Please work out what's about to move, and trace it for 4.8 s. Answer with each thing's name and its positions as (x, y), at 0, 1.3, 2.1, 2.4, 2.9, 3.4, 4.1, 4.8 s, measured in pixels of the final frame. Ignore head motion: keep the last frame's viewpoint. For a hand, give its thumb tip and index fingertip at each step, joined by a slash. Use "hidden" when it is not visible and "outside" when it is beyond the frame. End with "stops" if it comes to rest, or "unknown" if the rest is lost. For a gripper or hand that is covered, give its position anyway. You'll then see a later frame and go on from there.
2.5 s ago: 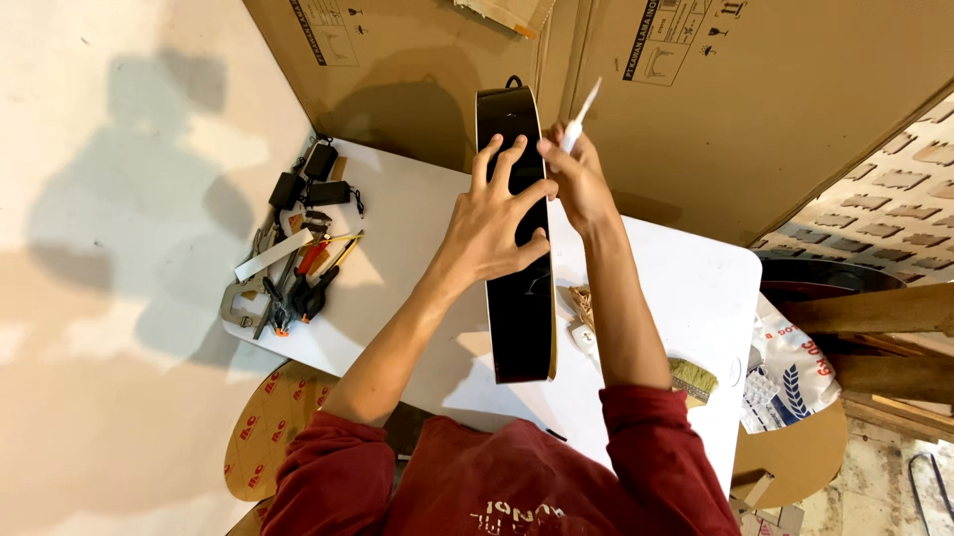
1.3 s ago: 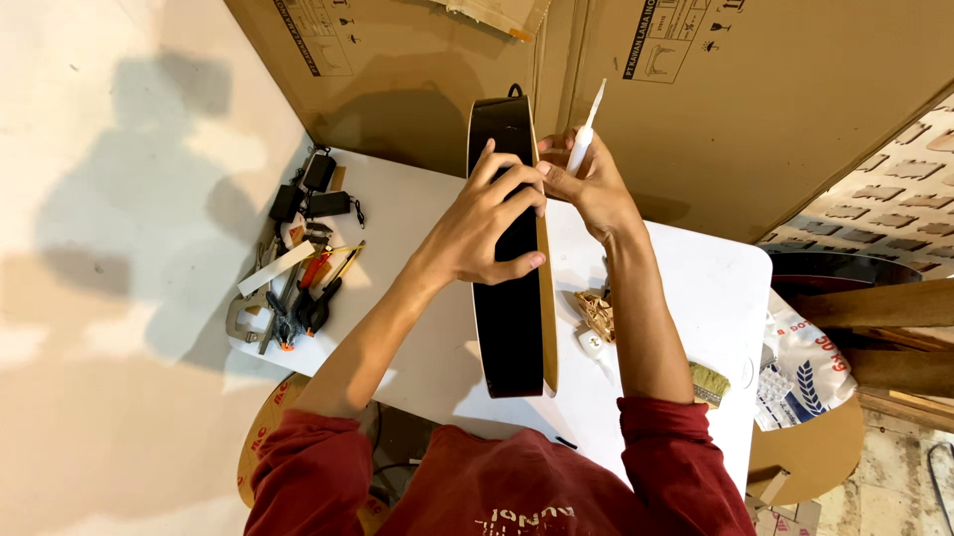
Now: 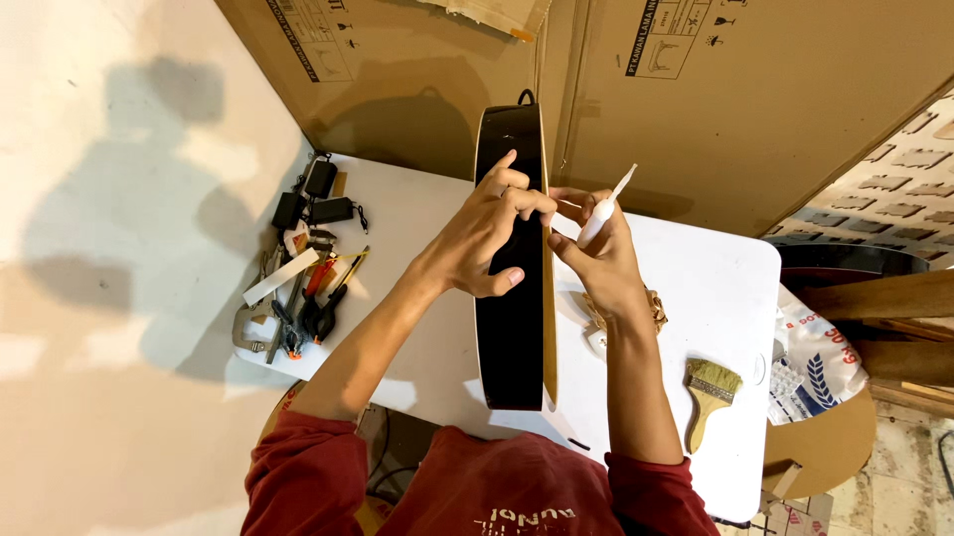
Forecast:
white glue bottle with long nozzle: (599, 217) (598, 226) (585, 148) (586, 145) (593, 243) (620, 170) (604, 160) (639, 160)
left hand: (528, 278)/(543, 222) (525, 278)/(563, 232) (535, 269)/(556, 238) (536, 267)/(560, 238) (536, 255)/(561, 232) (541, 261)/(559, 241) (536, 265)/(554, 241) (537, 268)/(558, 242)
right hand: (548, 235)/(582, 219) (548, 236)/(582, 227) (550, 164)/(569, 155) (550, 157)/(570, 151) (555, 257)/(579, 244) (579, 184)/(595, 183) (600, 169)/(590, 164) (646, 161)/(629, 150)

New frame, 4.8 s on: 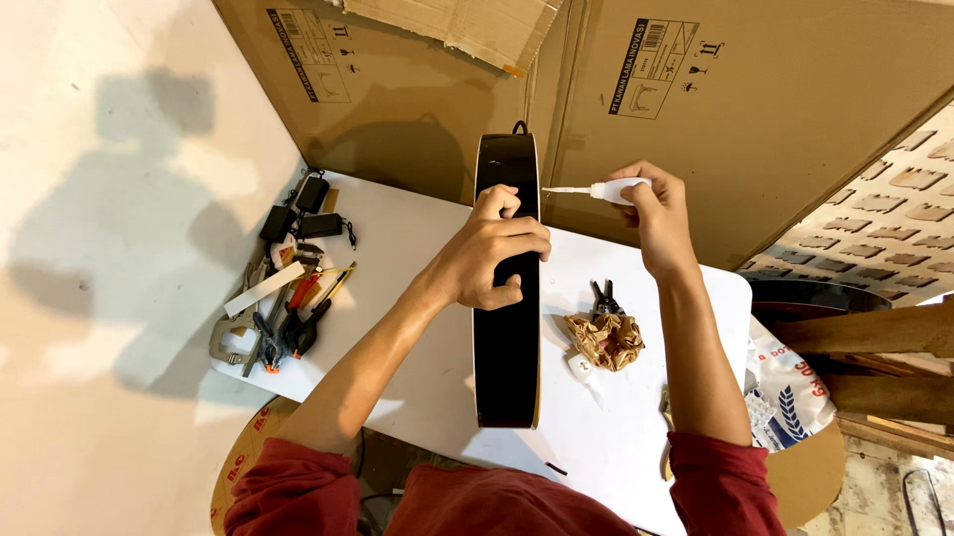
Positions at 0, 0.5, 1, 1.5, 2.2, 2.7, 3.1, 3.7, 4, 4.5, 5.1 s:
white glue bottle with long nozzle: (617, 191) (614, 188) (616, 186) (616, 184) (616, 185) (644, 165) (618, 160) (611, 155) (611, 156) (610, 155) (674, 188)
right hand: (623, 191)/(608, 181) (618, 191)/(603, 181) (617, 189)/(599, 175) (618, 189)/(599, 176) (619, 188)/(601, 176) (640, 170)/(632, 155) (617, 157)/(603, 157) (610, 154)/(594, 156) (609, 152)/(594, 156) (606, 151)/(592, 154) (678, 189)/(671, 173)

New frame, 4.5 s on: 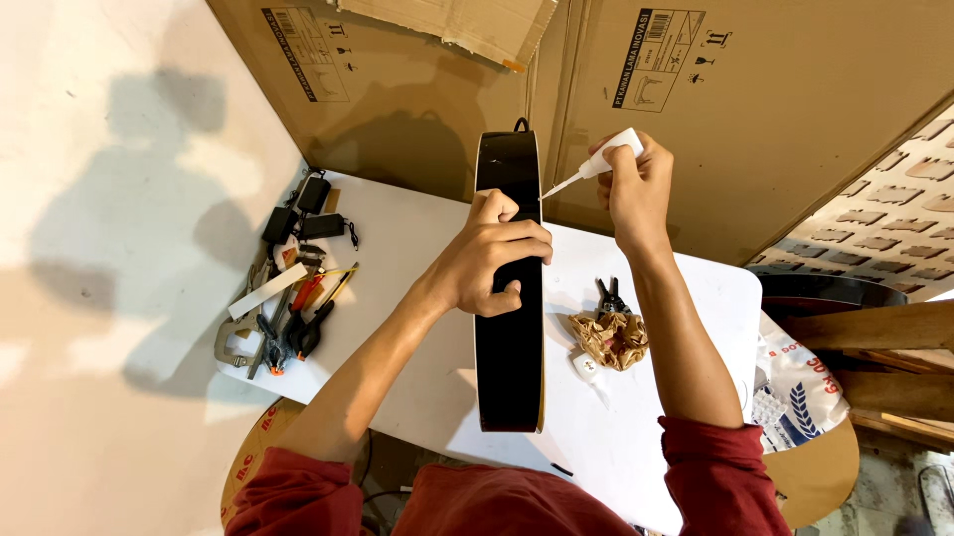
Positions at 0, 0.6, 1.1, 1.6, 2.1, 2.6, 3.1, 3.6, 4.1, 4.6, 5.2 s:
round black-rimmed light box with tan faces: (510, 283) (507, 283) (515, 283) (507, 284) (503, 284) (505, 283) (506, 288) (510, 284) (520, 275) (514, 278) (513, 259)
white glue bottle with long nozzle: (610, 155) (677, 187) (652, 256) (608, 262) (586, 255) (544, 229) (589, 253) (584, 252) (577, 251) (548, 246) (620, 239)
left hand: (517, 295)/(543, 268) (514, 295)/(541, 268) (521, 300)/(561, 262) (529, 299)/(568, 232) (575, 256)/(565, 203) (553, 236)/(569, 209) (544, 244)/(568, 214) (548, 269)/(573, 207) (560, 279)/(562, 226) (548, 283)/(548, 217) (550, 272)/(558, 225)
right hand: (606, 151)/(591, 154) (681, 189)/(674, 172) (643, 262)/(658, 236) (607, 266)/(595, 243) (589, 259)/(570, 243) (539, 244)/(552, 224) (594, 254)/(587, 217) (588, 238)/(584, 230) (584, 232)/(577, 226) (565, 229)/(566, 222) (647, 217)/(648, 215)

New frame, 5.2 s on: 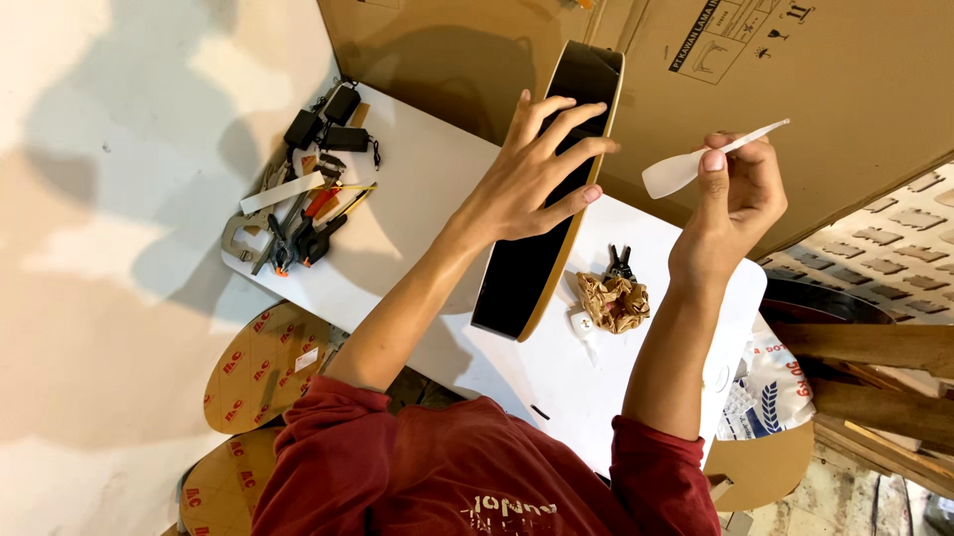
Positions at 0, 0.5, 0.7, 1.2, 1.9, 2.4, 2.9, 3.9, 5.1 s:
round black-rimmed light box with tan faces: (549, 194) (578, 139) (583, 128) (587, 108) (599, 102) (558, 198) stops
white glue bottle with long nozzle: (680, 171) (722, 178) (736, 181) (737, 178) (637, 235) (499, 271) (473, 281) (475, 233) (565, 296)
yellow and black utility knife: (355, 203) (355, 203) (355, 203) (355, 203) (355, 203) (355, 203) (545, 249) (505, 288) (621, 326)
left hand: (603, 191)/(615, 153) (616, 136)/(627, 104) (622, 114)/(635, 80) (622, 101)/(637, 64) (558, 226)/(581, 161) (494, 282)/(512, 252) (468, 285)/(483, 290) (476, 238)/(485, 250) (568, 296)/(574, 310)
right hand: (716, 150)/(715, 152) (760, 162)/(760, 164) (775, 166)/(774, 167) (774, 162)/(773, 165) (640, 223)/(644, 227) (498, 264)/(497, 267) (521, 253)/(529, 251) (492, 294)/(487, 276) (601, 331)/(600, 324)

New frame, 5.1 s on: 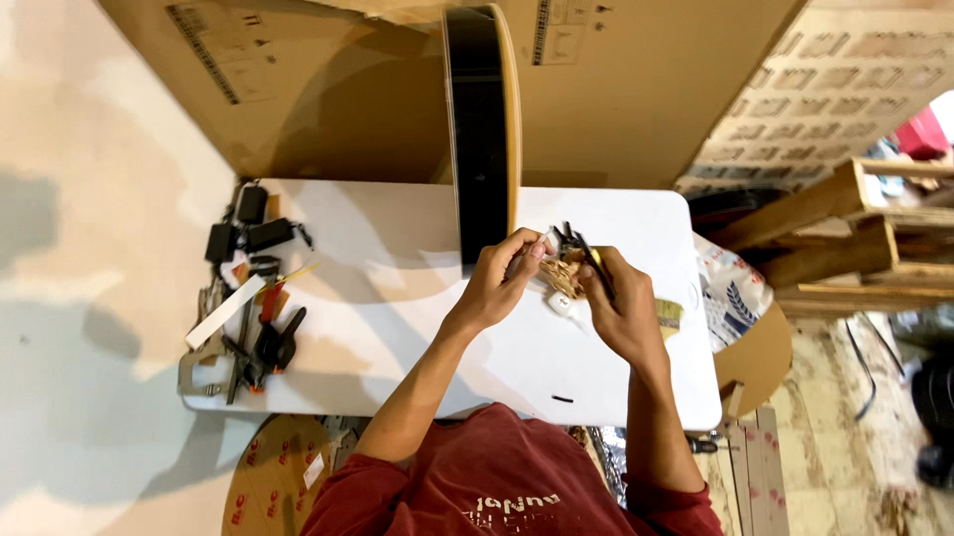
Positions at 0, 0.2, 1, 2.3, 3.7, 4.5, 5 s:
white glue bottle with long nozzle: (537, 249) (564, 271) (541, 322) (535, 322) (534, 318) (542, 313) (575, 319)
yellow and black utility knife: (592, 261) (611, 264) (573, 323) (561, 316) (562, 315) (585, 325) (585, 325)
left hand: (540, 247)/(549, 258) (568, 270)/(573, 283) (540, 326)/(548, 318) (539, 325)/(538, 323) (540, 319)/(536, 320) (540, 308)/(541, 305) (580, 312)/(575, 301)
right hand: (579, 265)/(576, 261) (595, 281)/(588, 263) (564, 345)/(565, 331) (546, 339)/(549, 329) (548, 342)/(554, 331) (551, 334)/(553, 311) (573, 329)/(562, 321)

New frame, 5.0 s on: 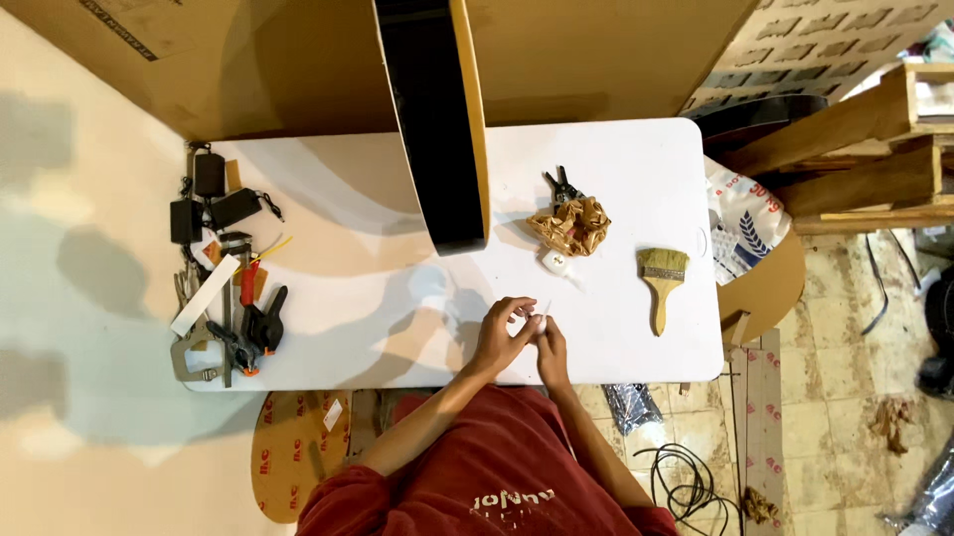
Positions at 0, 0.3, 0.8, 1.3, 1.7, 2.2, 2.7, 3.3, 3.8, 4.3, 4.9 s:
round black-rimmed light box with tan faces: (437, 116) (437, 116) (460, 118) (451, 166) (471, 189) (459, 202) (455, 199) (442, 180) (434, 177) (419, 178) (439, 170)
white glue bottle with long nozzle: (538, 322) (573, 201) (531, 81) (518, 203) (516, 194) (513, 182) (509, 168) (501, 139) (477, 136) (476, 142) (496, 135)
left hand: (540, 319)/(535, 305) (463, 208)/(430, 184) (484, 163)/(435, 112) (510, 294)/(476, 271) (521, 344)/(501, 340) (508, 291)/(480, 235) (490, 197)/(477, 140) (482, 184)/(467, 95) (462, 165)/(442, 99) (445, 181)/(437, 129) (455, 175)/(463, 114)
right hand: (537, 330)/(526, 321) (560, 208)/(555, 199) (513, 79)/(508, 68) (486, 227)/(500, 175) (502, 321)/(521, 256) (495, 337)/(515, 277) (497, 175)/(492, 130) (484, 137)/(477, 98) (458, 136)/(457, 93) (449, 142)/(446, 95) (468, 135)/(466, 91)

